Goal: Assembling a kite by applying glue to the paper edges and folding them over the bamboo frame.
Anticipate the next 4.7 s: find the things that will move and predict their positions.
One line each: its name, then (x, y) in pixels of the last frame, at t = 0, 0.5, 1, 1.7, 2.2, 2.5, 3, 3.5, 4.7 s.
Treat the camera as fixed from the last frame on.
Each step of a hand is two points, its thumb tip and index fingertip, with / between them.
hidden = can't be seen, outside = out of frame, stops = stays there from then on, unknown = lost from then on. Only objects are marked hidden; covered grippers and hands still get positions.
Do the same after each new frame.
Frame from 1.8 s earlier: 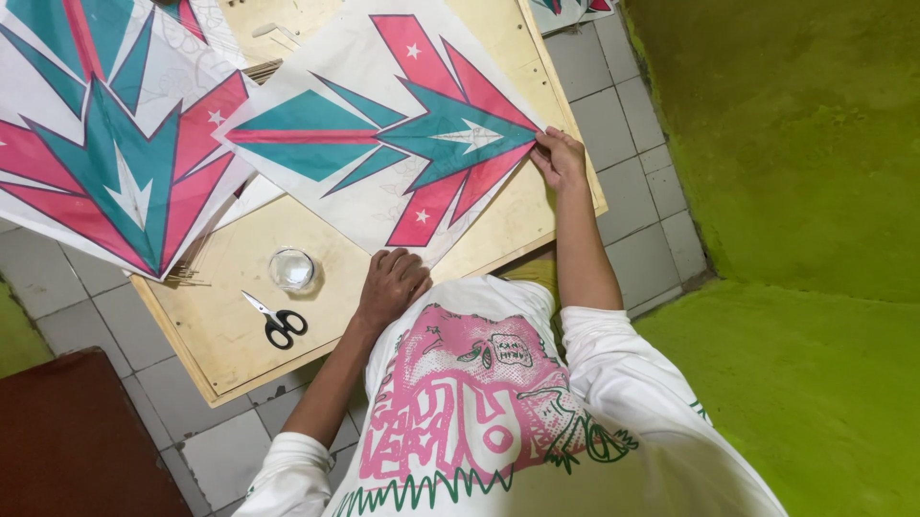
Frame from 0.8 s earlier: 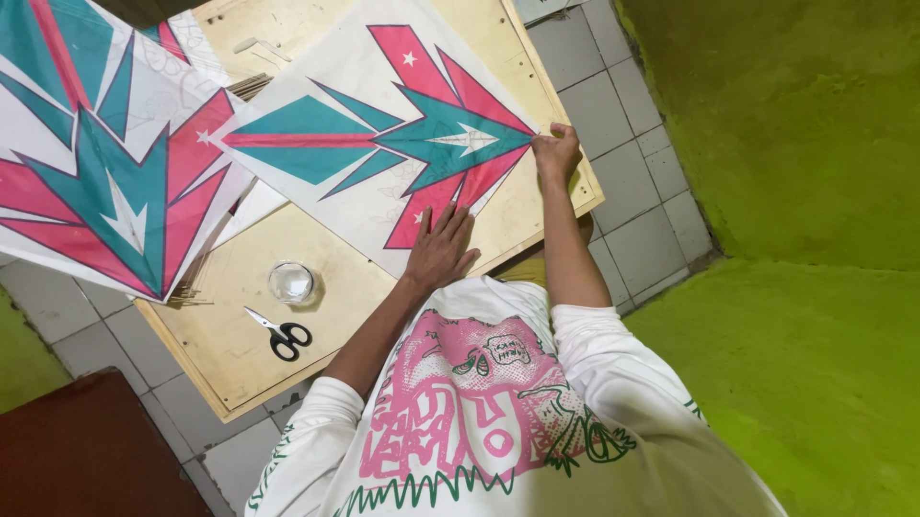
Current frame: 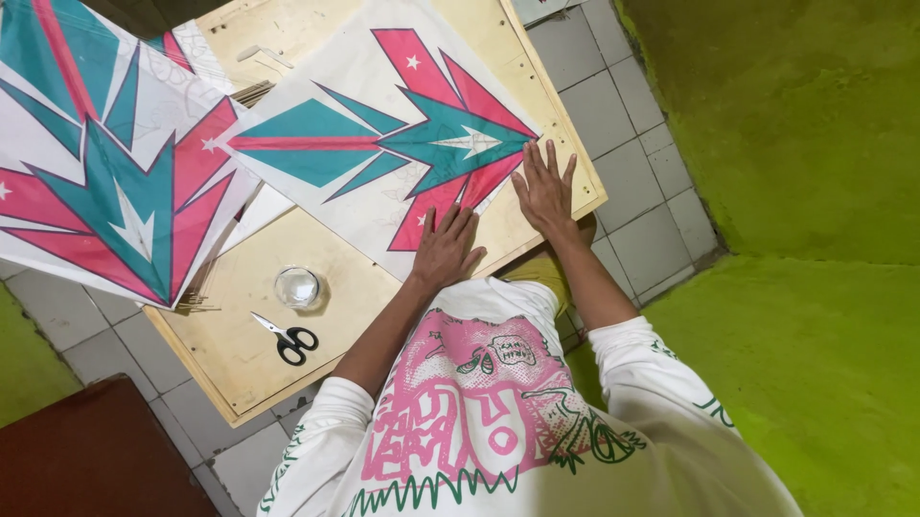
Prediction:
left hand: (487, 251)/(477, 216) (486, 253)/(477, 215) (487, 252)/(478, 214) (486, 253)/(480, 214) (486, 254)/(477, 215) (487, 254)/(478, 215) (486, 253)/(472, 210) (489, 254)/(470, 209) (448, 275)/(457, 253)
right hand: (511, 174)/(524, 144) (503, 188)/(513, 155) (497, 202)/(495, 174) (498, 197)/(510, 153) (485, 221)/(495, 181) (485, 226)/(496, 181) (484, 226)/(494, 181) (473, 250)/(477, 207) (485, 238)/(492, 195)

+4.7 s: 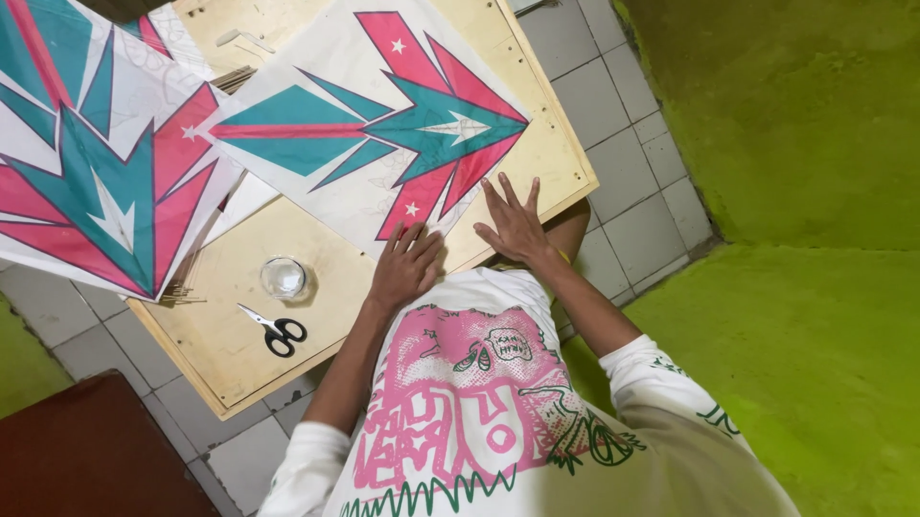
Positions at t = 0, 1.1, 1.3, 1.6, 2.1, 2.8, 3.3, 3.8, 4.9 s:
left hand: (436, 263)/(445, 240) (410, 299)/(400, 272) (401, 297)/(390, 269) (402, 300)/(387, 268) (431, 286)/(421, 255) (438, 265)/(436, 238) (441, 271)/(439, 242) (442, 270)/(439, 240) (431, 246)/(422, 233)
right hand: (474, 225)/(481, 181) (429, 300)/(409, 267) (419, 311)/(397, 281) (420, 305)/(400, 274) (441, 281)/(430, 245) (446, 257)/(439, 215) (446, 256)/(443, 216) (450, 251)/(447, 214) (436, 268)/(433, 241)

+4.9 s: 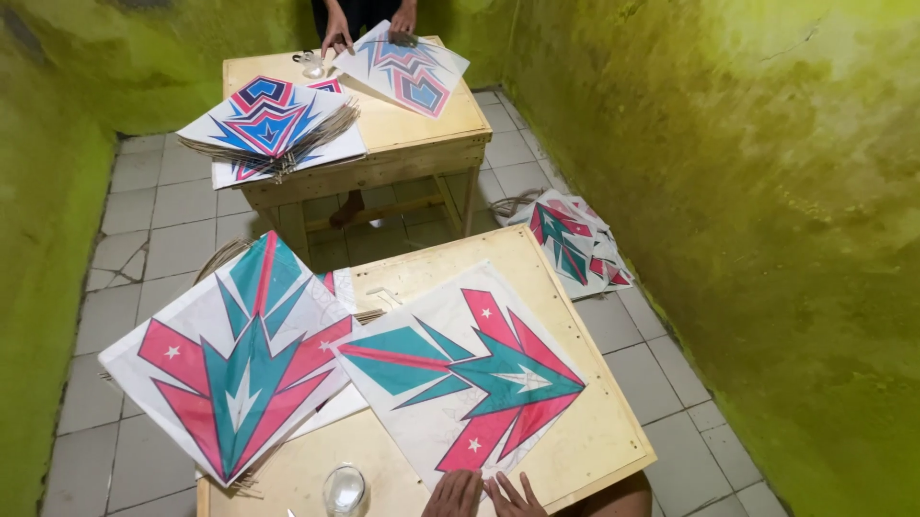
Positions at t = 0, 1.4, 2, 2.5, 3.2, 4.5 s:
left hand: (485, 488)/(479, 471) outside/(488, 482) (499, 506)/(491, 485) outside/(489, 482) outside/(488, 475) outside/(493, 484)
right hand: outside/(485, 484) (506, 484)/(507, 438) (499, 502)/(502, 458) (502, 484)/(507, 442) (500, 496)/(502, 454) (515, 475)/(519, 433)

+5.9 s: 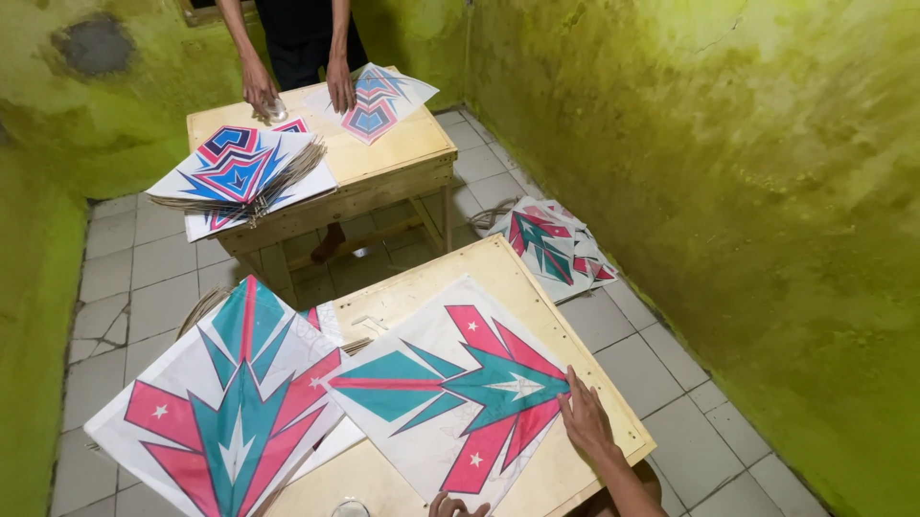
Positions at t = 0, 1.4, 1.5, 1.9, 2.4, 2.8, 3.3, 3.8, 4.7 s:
teal and pink paper kite: (453, 385) (456, 380) (454, 379) (451, 380) (455, 374) (456, 370) (450, 373) (453, 367) (479, 352)
left hand: (494, 501)/(476, 502) (481, 511)/(487, 477) (478, 511)/(484, 476) (477, 512)/(484, 479) (481, 508)/(491, 476) (478, 509)/(408, 492) (472, 516)/(464, 515) (478, 507)/(465, 498) (490, 513)/(460, 493)
right hand: (560, 393)/(569, 364) (537, 464)/(547, 454) (530, 460)/(541, 452) (526, 461)/(531, 454) (532, 427)/(535, 430) (535, 420)/(540, 423) (520, 429)/(527, 428) (516, 425)/(523, 424) (541, 400)/(556, 378)

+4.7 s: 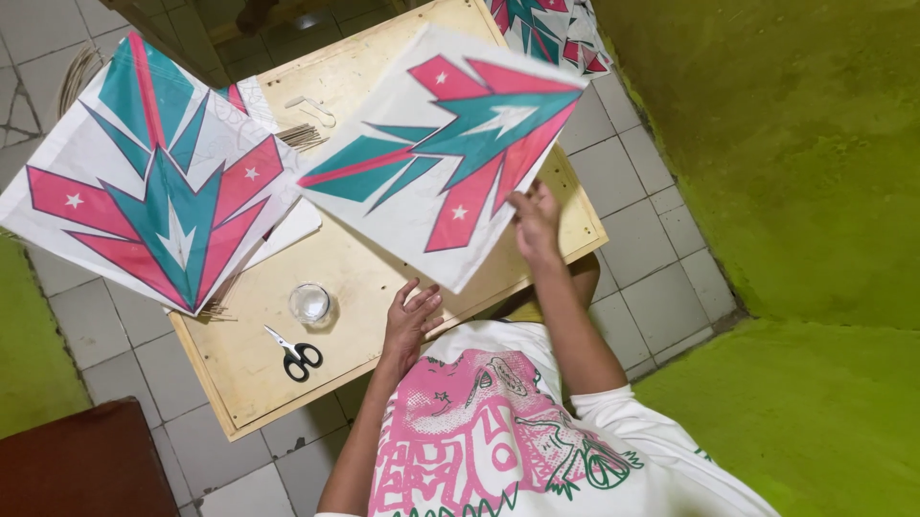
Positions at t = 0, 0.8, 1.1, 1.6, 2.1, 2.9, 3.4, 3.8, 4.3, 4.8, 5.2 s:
teal and pink paper kite: (438, 144) (460, 131) (443, 158) (428, 182) (446, 174) (453, 169) (451, 166) stops
left hand: (444, 297)/(418, 280) (319, 259)/(371, 232) (404, 251)/(393, 247) (433, 272)/(429, 281) (440, 266)/(435, 277) (388, 290)/(381, 271) (451, 303)/(444, 269) (456, 290)/(444, 267) (456, 277)/(442, 266) (458, 273)/(444, 260) (520, 274)/(519, 252)
right hand: (504, 197)/(523, 175) (532, 223)/(527, 215) (516, 217)/(511, 210) (543, 235)/(562, 213) (548, 265)/(562, 251) (554, 259)/(553, 237) (555, 266)/(540, 243) (557, 257)/(571, 236) (556, 249)/(563, 243) (557, 236)/(561, 236) (552, 250)/(547, 237)

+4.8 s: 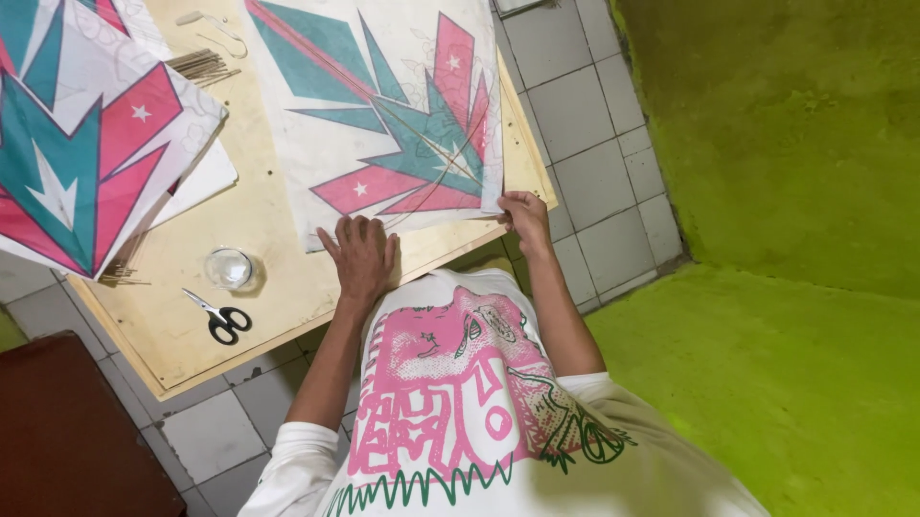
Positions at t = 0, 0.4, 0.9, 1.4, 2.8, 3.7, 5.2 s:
left hand: (393, 236)/(378, 222) (458, 240)/(458, 217) (454, 243)/(457, 223) (426, 242)/(405, 209) (445, 237)/(441, 234) (445, 217)/(439, 214) (352, 243)/(347, 242)
right hand: (501, 200)/(506, 198) (494, 215)/(490, 201) (498, 214)/(488, 208) (492, 217)/(488, 214) (486, 222)/(484, 219) (494, 213)/(490, 204) (484, 213)/(479, 214)

